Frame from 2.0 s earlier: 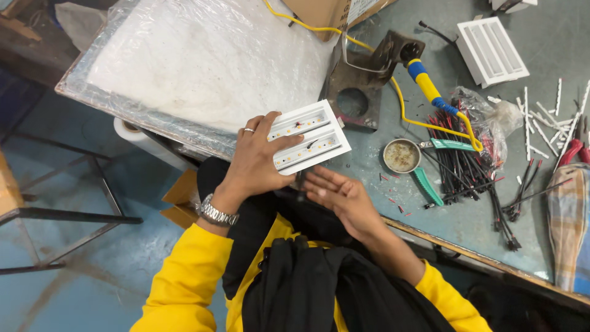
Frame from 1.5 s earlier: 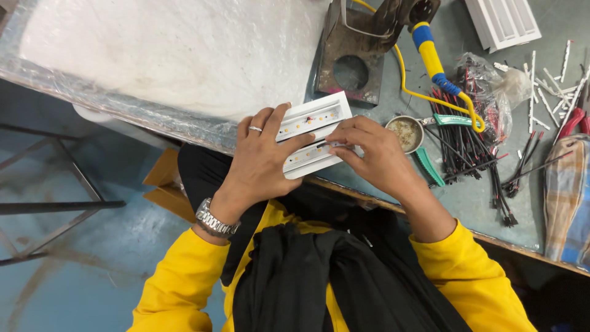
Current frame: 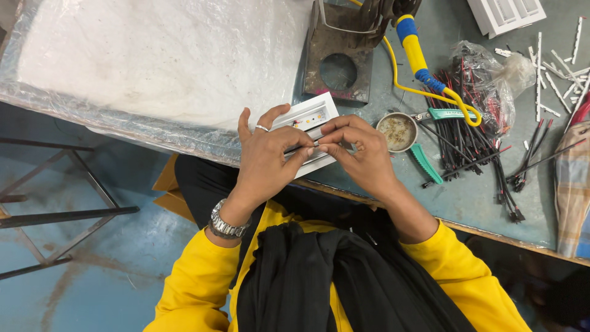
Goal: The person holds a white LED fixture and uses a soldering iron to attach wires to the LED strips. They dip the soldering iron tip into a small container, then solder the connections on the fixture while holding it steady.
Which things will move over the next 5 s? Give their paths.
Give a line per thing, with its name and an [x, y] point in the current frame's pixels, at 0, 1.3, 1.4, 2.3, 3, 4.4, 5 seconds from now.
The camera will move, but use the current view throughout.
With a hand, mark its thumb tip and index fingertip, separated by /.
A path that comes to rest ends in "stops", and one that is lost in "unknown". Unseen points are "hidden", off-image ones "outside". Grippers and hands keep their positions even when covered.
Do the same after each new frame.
white two-strip LED fixture: [297, 137] [294, 139] [294, 139] [285, 155] [292, 158] [286, 156] [284, 157]
left hand: [311, 150]/[309, 150] [302, 157]/[299, 154] [302, 157]/[300, 154] [292, 175]/[289, 173] [298, 178]/[291, 176] [297, 177]/[286, 162] [292, 175]/[286, 170]
right hand: [323, 147]/[324, 140] [316, 155]/[319, 148] [318, 155]/[319, 147] [315, 184]/[317, 167] [316, 190]/[313, 170] [321, 184]/[308, 172] [318, 183]/[312, 169]

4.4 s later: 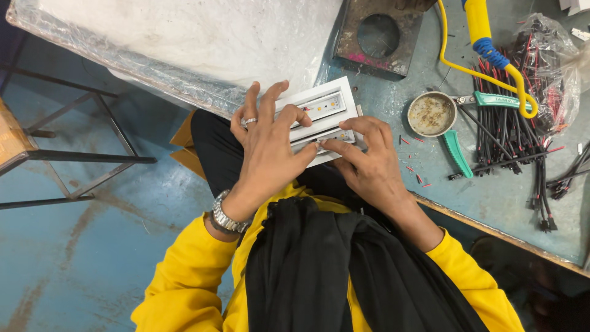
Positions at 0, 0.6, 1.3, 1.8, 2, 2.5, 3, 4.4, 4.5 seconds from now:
left hand: [315, 149]/[305, 131] [309, 146]/[304, 139] [310, 146]/[307, 142] [312, 150]/[311, 148] [305, 150]/[306, 149] [304, 150]/[304, 141] [305, 153]/[303, 142] [309, 147]/[303, 130] [308, 148]/[303, 130]

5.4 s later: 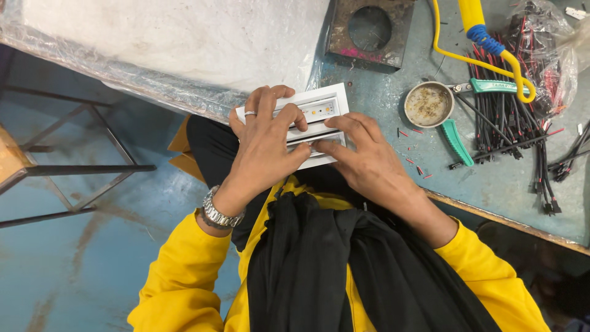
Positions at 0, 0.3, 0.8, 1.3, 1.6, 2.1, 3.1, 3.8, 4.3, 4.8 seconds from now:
left hand: [306, 149]/[298, 130] [307, 150]/[298, 129] [305, 149]/[297, 130] [302, 147]/[298, 135] [300, 148]/[297, 133] [302, 148]/[299, 132] [297, 146]/[298, 143] [301, 148]/[292, 140] [299, 148]/[300, 122] [300, 146]/[305, 132]
right hand: [335, 163]/[319, 145] [333, 162]/[318, 146] [332, 162]/[319, 144] [332, 161]/[318, 144] [325, 181]/[322, 145] [317, 183]/[315, 145] [320, 179]/[313, 145] [323, 175]/[312, 145] [326, 176]/[309, 147] [336, 168]/[319, 147]

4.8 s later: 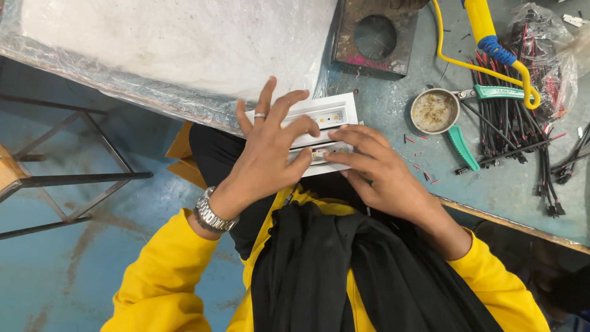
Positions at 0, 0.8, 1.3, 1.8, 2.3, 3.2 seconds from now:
left hand: [307, 155]/[313, 141] [319, 176]/[314, 151] [315, 160]/[316, 151] [311, 157]/[308, 151] [303, 155]/[303, 142] [312, 154]/[312, 147]
right hand: [344, 176]/[327, 156] [343, 168]/[334, 151] [341, 169]/[340, 150] [332, 169]/[340, 154] [333, 174]/[330, 151] [329, 181]/[326, 156]

